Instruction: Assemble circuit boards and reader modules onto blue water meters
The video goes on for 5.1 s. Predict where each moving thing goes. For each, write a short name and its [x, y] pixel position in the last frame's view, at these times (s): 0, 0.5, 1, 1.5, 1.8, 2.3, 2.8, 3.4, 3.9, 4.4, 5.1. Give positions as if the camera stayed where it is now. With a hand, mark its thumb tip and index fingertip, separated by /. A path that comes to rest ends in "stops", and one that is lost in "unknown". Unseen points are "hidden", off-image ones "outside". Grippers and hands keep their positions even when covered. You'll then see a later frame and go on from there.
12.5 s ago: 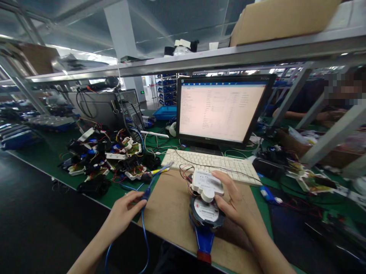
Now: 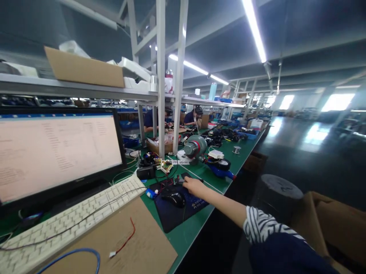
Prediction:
small gray-blue component: hidden hidden hidden [101, 213] [108, 208] [105, 213] [90, 232] [109, 214] [109, 205] [106, 210] [105, 213]
right hand: [190, 188]/[185, 188] [99, 208]/[102, 202] [92, 220]/[92, 226] [103, 212]/[106, 206] [107, 210]/[110, 203] [108, 216]/[109, 207] [97, 233]/[105, 211] [106, 211]/[111, 211] [110, 203]/[109, 204] [108, 207]/[105, 208] [106, 211]/[108, 209]

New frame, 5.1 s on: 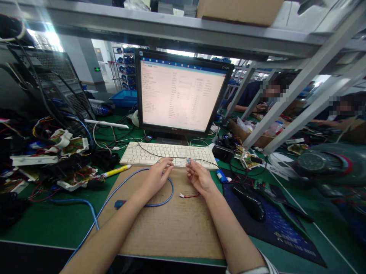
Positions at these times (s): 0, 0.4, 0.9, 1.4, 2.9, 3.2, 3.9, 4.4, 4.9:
left hand: [172, 167]/[174, 167] [173, 167]/[172, 161] [173, 164]/[174, 164] [173, 164]/[169, 156] [167, 163]/[172, 162] [172, 165]/[173, 165] [176, 171]/[174, 163] [174, 169]/[175, 168] [174, 167]/[172, 162]
right hand: [191, 162]/[190, 160] [185, 165]/[182, 164] [193, 161]/[192, 161] [187, 164]/[187, 162] [193, 160]/[191, 157] [192, 161]/[189, 158] [189, 163]/[187, 160] [193, 160]/[191, 158] [187, 164]/[185, 162]

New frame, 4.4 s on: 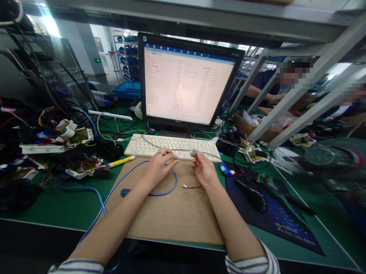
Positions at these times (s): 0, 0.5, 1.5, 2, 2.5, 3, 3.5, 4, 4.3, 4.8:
small gray-blue component: [194, 154] [188, 156] [180, 161] [187, 156] [203, 153] [184, 160] [197, 157] [216, 153] [226, 155] [224, 155]
left hand: [178, 162]/[178, 161] [178, 160]/[175, 155] [178, 159]/[173, 159] [177, 159]/[174, 159] [177, 158]/[175, 159] [180, 161]/[180, 160] [187, 170]/[187, 175] [186, 170]/[187, 175] [182, 166]/[183, 170] [175, 155]/[176, 155]
right hand: [196, 154]/[194, 153] [191, 157]/[189, 156] [182, 163]/[181, 159] [190, 158]/[188, 156] [205, 151]/[204, 152] [186, 158]/[182, 156] [199, 152]/[194, 155] [220, 147]/[216, 151] [232, 152]/[227, 153] [229, 150]/[225, 153]

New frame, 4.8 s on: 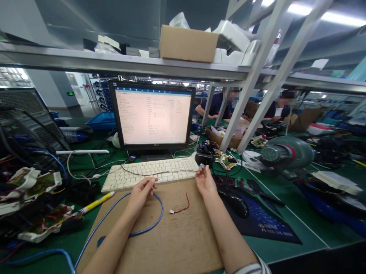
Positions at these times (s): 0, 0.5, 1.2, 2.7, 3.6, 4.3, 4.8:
small gray-blue component: [202, 167] [185, 169] [179, 173] [176, 174] [175, 175] [162, 185] [172, 176]
left hand: [156, 179]/[158, 178] [155, 180]/[158, 176] [161, 185]/[163, 184] [162, 186]/[164, 186] [161, 186]/[163, 186] [161, 186]/[162, 181] [150, 176]/[150, 173]
right hand: [205, 162]/[203, 166] [186, 167]/[187, 169] [181, 170]/[181, 173] [178, 171]/[179, 173] [176, 173]/[176, 174] [163, 189]/[163, 184] [173, 177]/[172, 174]

